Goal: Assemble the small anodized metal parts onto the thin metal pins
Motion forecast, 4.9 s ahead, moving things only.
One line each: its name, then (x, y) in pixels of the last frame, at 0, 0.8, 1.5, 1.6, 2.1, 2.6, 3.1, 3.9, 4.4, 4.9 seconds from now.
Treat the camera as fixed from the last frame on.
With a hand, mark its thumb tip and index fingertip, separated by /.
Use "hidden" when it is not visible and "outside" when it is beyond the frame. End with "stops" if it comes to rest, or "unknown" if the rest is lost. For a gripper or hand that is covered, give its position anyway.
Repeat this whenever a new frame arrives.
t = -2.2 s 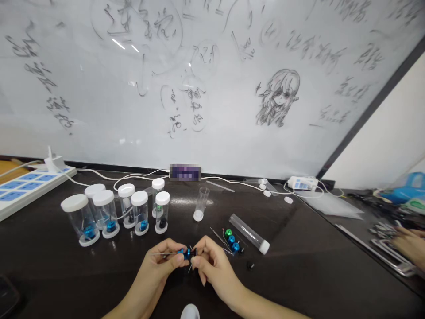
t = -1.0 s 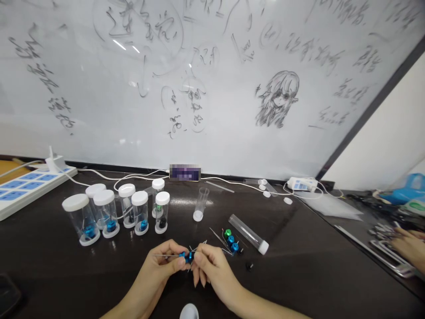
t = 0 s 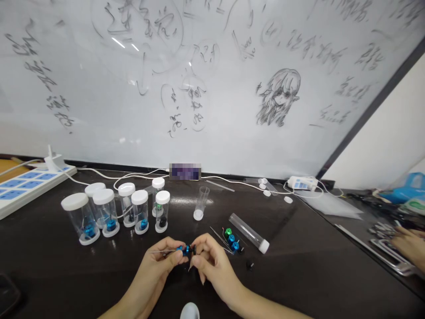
right hand: (192, 258)/(193, 250) (191, 259)/(196, 255) (192, 255)/(196, 264) (195, 250)/(195, 270) (195, 249)/(195, 262) (191, 260)/(196, 256) (189, 263)/(197, 255) (199, 246)/(196, 261) (192, 257)/(194, 256) (198, 246)/(195, 254)

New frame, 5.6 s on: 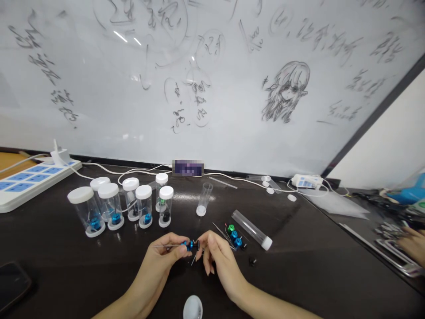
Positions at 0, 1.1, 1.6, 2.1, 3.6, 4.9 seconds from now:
right hand: (210, 234)/(198, 246) (211, 234)/(196, 241) (214, 232)/(198, 237) (213, 232)/(198, 241) (198, 246)/(197, 252) (195, 252)/(197, 251)

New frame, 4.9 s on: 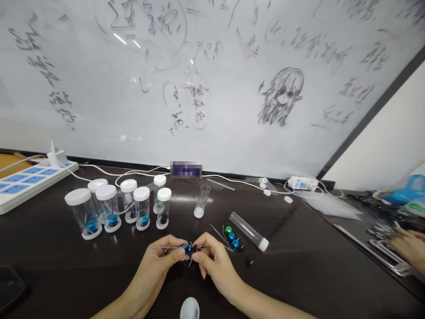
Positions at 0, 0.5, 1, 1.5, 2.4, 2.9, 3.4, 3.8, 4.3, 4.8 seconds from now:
right hand: (192, 253)/(195, 252) (192, 252)/(195, 257) (196, 246)/(192, 264) (196, 246)/(196, 254) (195, 250)/(196, 242) (195, 248)/(194, 244) (198, 244)/(195, 263) (193, 253)/(194, 247) (207, 239)/(196, 245) (209, 236)/(196, 241)

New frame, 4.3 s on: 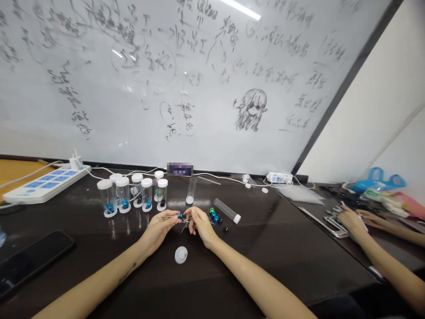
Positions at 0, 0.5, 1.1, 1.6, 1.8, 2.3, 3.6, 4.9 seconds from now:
right hand: (192, 210)/(186, 216) (194, 209)/(186, 214) (195, 209)/(186, 214) (190, 212)/(187, 225) (188, 214)/(187, 223) (191, 212)/(185, 214) (190, 212)/(187, 222) (187, 216)/(186, 217)

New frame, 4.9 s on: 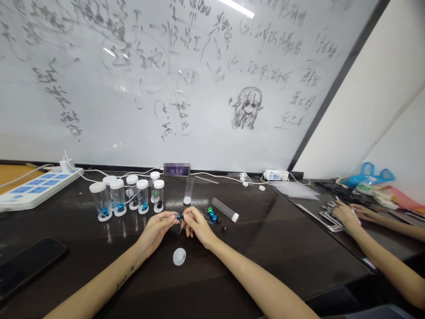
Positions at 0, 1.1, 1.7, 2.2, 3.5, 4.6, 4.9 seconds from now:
right hand: (185, 216)/(184, 217) (185, 214)/(184, 227) (182, 222)/(183, 218) stops

